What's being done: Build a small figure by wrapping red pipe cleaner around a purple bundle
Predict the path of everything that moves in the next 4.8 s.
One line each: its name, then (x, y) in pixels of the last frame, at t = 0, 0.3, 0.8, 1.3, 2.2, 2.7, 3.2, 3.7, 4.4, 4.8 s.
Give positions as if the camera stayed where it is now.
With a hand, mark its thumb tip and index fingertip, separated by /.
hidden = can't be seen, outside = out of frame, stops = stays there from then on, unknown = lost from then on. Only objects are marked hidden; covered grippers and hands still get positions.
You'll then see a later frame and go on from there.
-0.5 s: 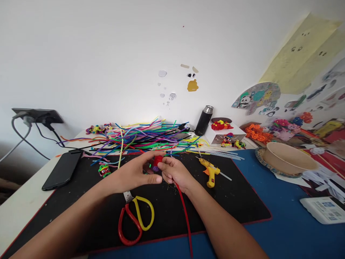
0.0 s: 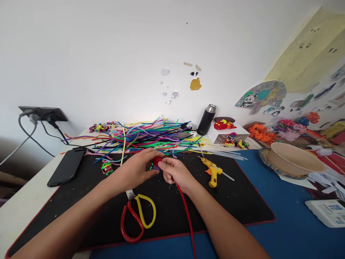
red and purple pipe cleaner figure: (156, 163) (155, 160) (154, 159) (155, 159) (162, 158) (158, 161) stops
long red pipe cleaner: (185, 206) (185, 201) (185, 200) (185, 199) (185, 197) (185, 201) stops
left hand: (158, 169)/(165, 157) (157, 166)/(162, 153) (155, 165)/(160, 151) (156, 166)/(160, 151) (165, 167)/(164, 152) (159, 163)/(165, 155) (161, 165)/(164, 154) (158, 163)/(164, 154) (159, 165)/(164, 157) (157, 172)/(165, 158)
right hand: (158, 162)/(160, 166) (159, 161)/(161, 166) (159, 161)/(160, 169) (159, 160)/(161, 168) (165, 159)/(165, 166) (157, 166)/(157, 167) stops

